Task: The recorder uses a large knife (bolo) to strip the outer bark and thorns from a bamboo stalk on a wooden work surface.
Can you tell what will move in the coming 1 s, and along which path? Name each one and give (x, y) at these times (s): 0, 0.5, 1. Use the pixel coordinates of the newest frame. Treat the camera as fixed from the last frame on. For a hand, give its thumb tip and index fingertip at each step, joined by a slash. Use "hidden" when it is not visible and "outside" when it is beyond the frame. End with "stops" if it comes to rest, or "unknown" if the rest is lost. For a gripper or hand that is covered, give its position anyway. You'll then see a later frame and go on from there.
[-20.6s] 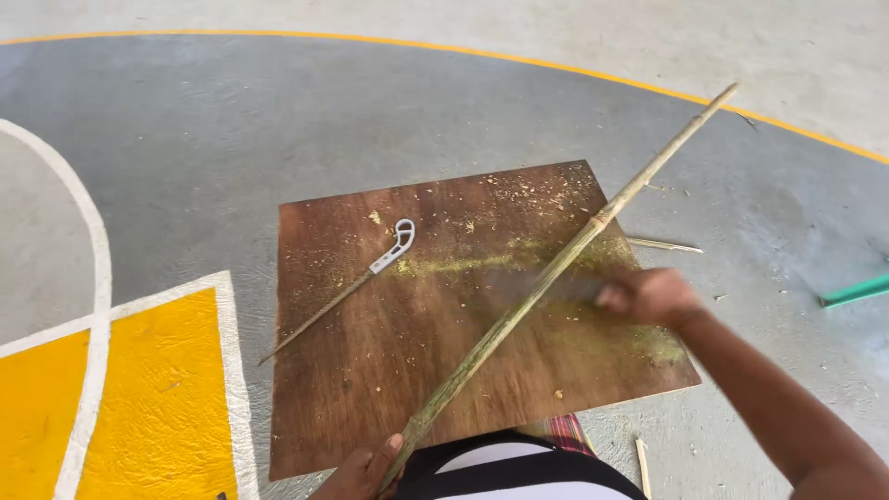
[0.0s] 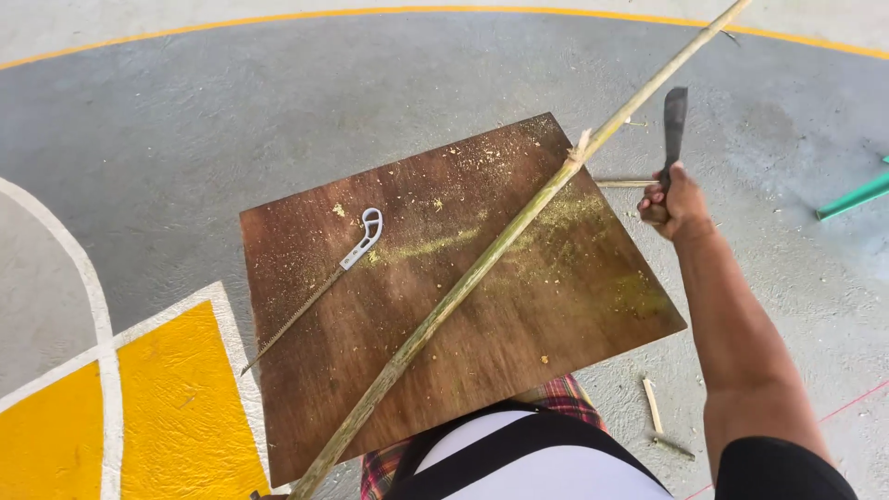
large bolo knife: (672, 146) (710, 120) (549, 116)
right hand: (663, 168)/(647, 183) (726, 145)/(704, 155) (562, 132)/(564, 121)

